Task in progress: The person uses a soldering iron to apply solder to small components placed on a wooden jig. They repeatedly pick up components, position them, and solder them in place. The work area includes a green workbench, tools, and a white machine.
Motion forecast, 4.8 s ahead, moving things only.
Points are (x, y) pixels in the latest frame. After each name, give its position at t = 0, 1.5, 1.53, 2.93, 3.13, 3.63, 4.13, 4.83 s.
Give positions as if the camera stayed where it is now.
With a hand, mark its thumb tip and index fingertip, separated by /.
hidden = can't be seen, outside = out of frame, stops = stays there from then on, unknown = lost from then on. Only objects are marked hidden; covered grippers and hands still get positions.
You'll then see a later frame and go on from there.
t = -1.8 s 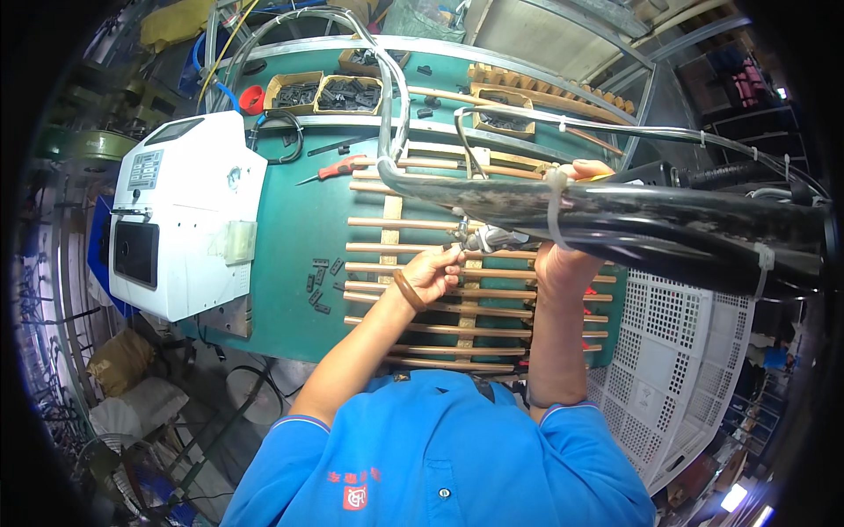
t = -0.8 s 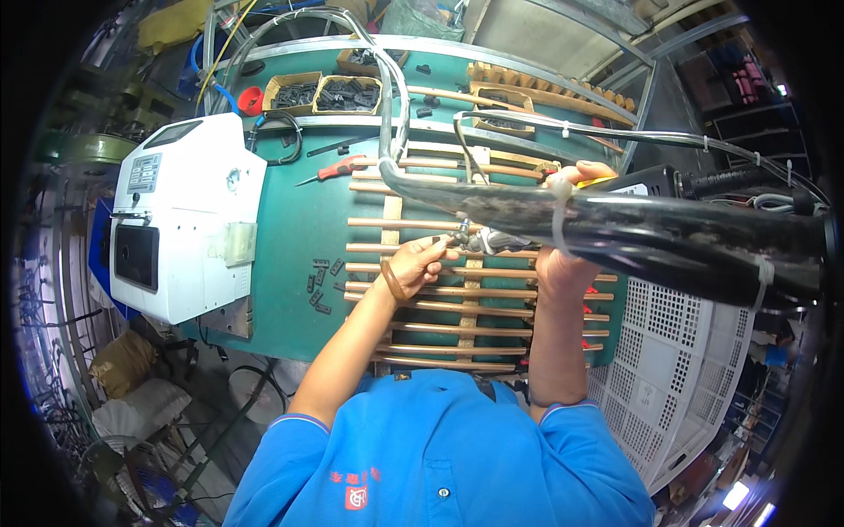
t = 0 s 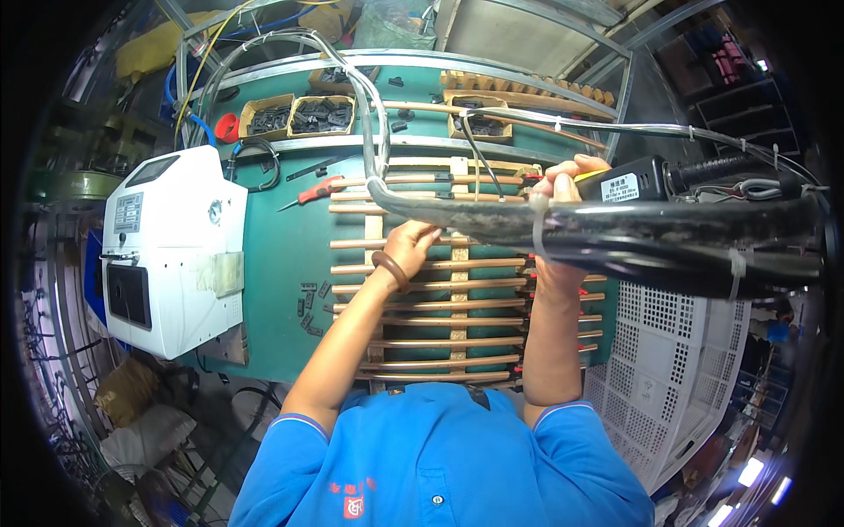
black electric screwdriver: (580, 195) (540, 186) (539, 186) (492, 203) (494, 203) (476, 214) (487, 214) (498, 224)
right hand: (567, 184)/(577, 163) (525, 175)/(544, 153) (524, 176)/(542, 154) (499, 184)/(519, 167) (495, 181)/(515, 169) (482, 186)/(506, 171) (481, 191)/(491, 177) (482, 194)/(498, 173)

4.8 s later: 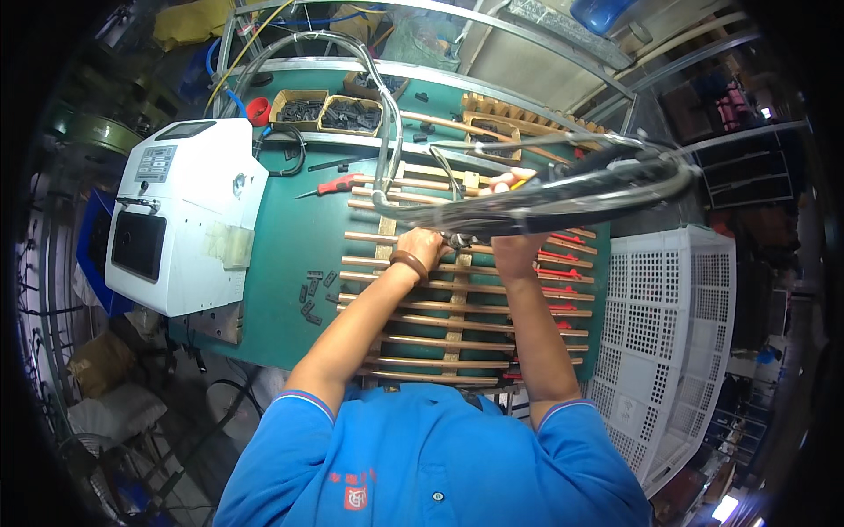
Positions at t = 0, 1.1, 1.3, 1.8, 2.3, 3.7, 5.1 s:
black electric screwdriver: (525, 208) (569, 235) (574, 225) (574, 192) stops
left hand: (446, 253)/(438, 248) (360, 321)/(367, 316) (323, 361)/(328, 355) (308, 446)/(307, 443) (328, 420)/(324, 417) (319, 424)/(319, 422) (274, 297)/(272, 294)
right hand: (498, 198)/(513, 183) (571, 203)/(600, 174) (585, 190)/(608, 166) (349, 373)/(338, 366) (305, 339)/(303, 335) (251, 391)/(247, 389) (300, 260)/(298, 250)

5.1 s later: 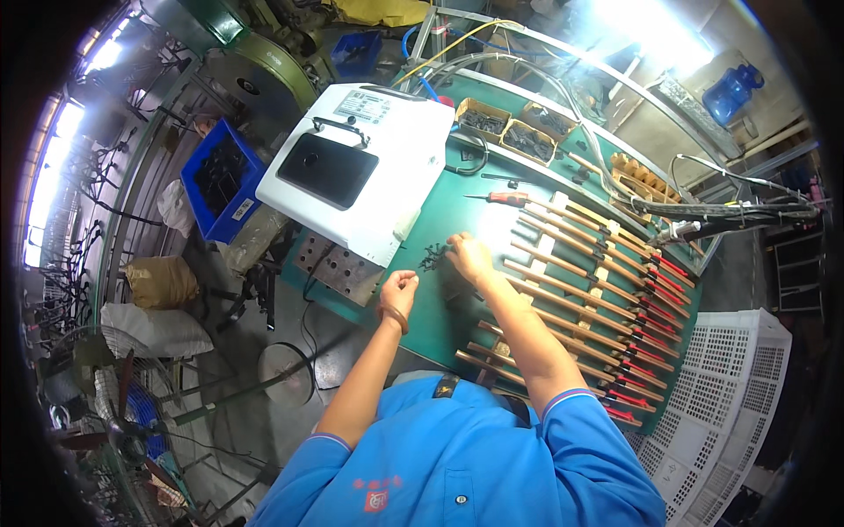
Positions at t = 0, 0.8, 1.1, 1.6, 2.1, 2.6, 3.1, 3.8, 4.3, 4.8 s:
black electric screwdriver: (719, 225) (719, 225) (719, 225) (743, 236) (735, 278) (717, 290) (711, 299) (713, 305) (717, 306) (730, 287)
small black screw: hidden (452, 257) (506, 307) (605, 276) (585, 294) (579, 312) (578, 319) (570, 313) hidden hidden
left hand: (415, 277)/(412, 274) (445, 269)/(443, 263) (502, 310)/(506, 307) (600, 275)/(594, 276) (584, 294)/(583, 291) (575, 312)/(578, 310) (575, 318)/(577, 319) (565, 313)/(568, 316) (556, 317)/(559, 298) (570, 293)/(573, 283)
right hand: (451, 252)/(451, 243) (460, 257)/(460, 254) (510, 313)/(514, 312) (699, 230)/(730, 218) (687, 256)/(710, 240) (689, 271)/(710, 252) (687, 281)/(710, 260) (683, 288)/(705, 263) (699, 294)/(720, 274) (699, 278)/(718, 259)

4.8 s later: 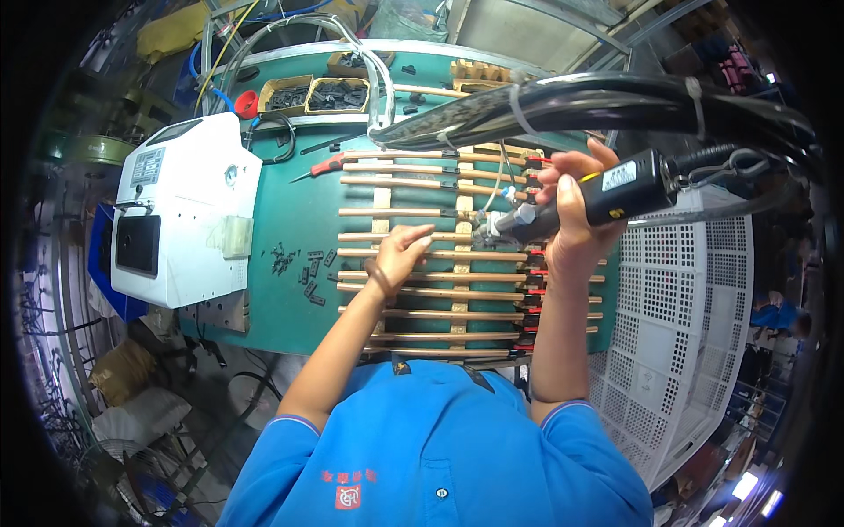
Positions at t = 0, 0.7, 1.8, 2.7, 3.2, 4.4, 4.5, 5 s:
black electric screwdriver: (580, 203) (557, 205) (537, 218) (527, 221) (554, 201) (580, 254) (580, 253) (569, 246)
left hand: (429, 241)/(432, 227) (447, 243)/(449, 235) (450, 246)/(449, 237) (447, 243)/(445, 234) (448, 241)/(446, 228) (271, 268)/(272, 262) (268, 263)/(271, 259) (318, 246)/(319, 245)
right hand: (561, 181)/(589, 144) (528, 170)/(559, 147) (513, 197)/(545, 179) (491, 203)/(505, 196) (533, 171)/(555, 150) (572, 226)/(596, 197) (572, 222)/(595, 193) (548, 221)/(573, 193)

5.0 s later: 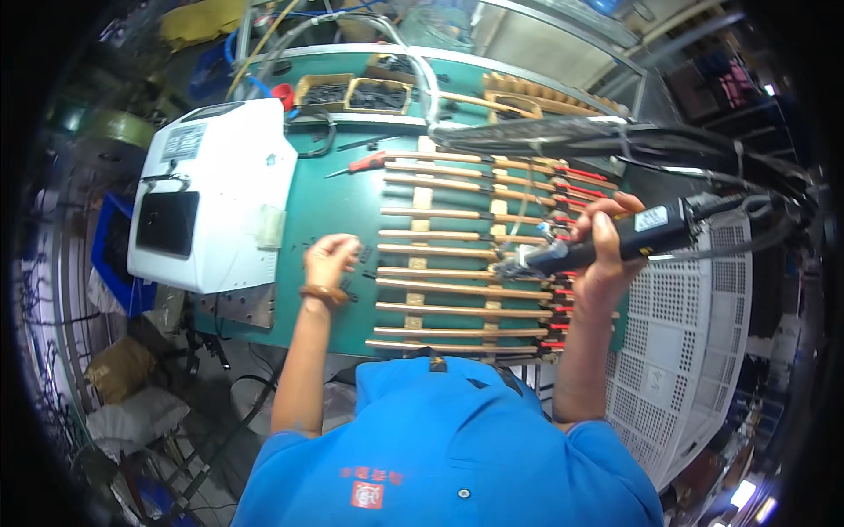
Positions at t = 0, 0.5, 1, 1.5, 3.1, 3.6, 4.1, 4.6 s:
black electric screwdriver: (607, 244) (612, 256) (609, 257) (608, 261) (600, 231) (590, 238) (583, 241) (564, 247)
small black screw: (357, 246) (486, 283) (491, 277) (489, 283) hidden hidden hidden hidden
left hand: (356, 242)/(356, 240) (480, 284)/(483, 284) (484, 278)/(488, 279) (480, 282)/(485, 285) (482, 262)/(481, 250) stops
right hand: (601, 218)/(621, 195) (599, 235)/(620, 208) (597, 234)/(620, 211) (592, 241)/(616, 216) (578, 209)/(602, 194) (561, 217)/(578, 214) (556, 221)/(579, 230) (531, 230)/(551, 232)

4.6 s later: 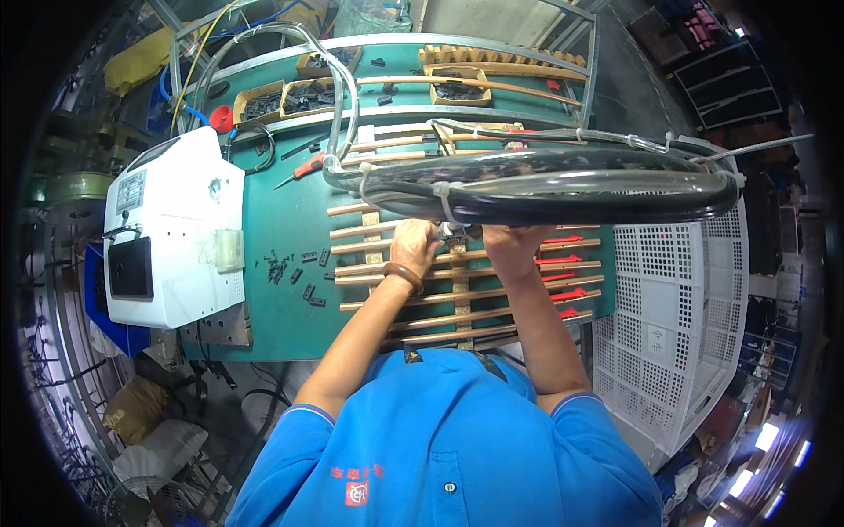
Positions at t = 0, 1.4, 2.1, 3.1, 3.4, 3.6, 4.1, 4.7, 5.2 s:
black electric screwdriver: (512, 217) (504, 213) (608, 187) (576, 222) (577, 212) (575, 211) (578, 231) (566, 234) (556, 224)
small black plastic clip: hidden hidden hidden (300, 271) (280, 280) (294, 280) (332, 274) (439, 258) (442, 254)
left hand: (439, 243)/(431, 234) (438, 242)/(430, 239) (434, 242)/(435, 229) (305, 274)/(299, 269) (288, 280)/(283, 273) (295, 283)/(291, 278) (332, 281)/(327, 268) (442, 268)/(439, 256) (438, 265)/(437, 259)
right hand: (472, 205)/(493, 203) (458, 210)/(511, 185) (589, 148)/(611, 120) (579, 187)/(599, 154) (562, 175)/(585, 147) (563, 176)/(585, 147) (568, 199)/(592, 166) (547, 213)/(572, 184) (531, 202)/(557, 174)

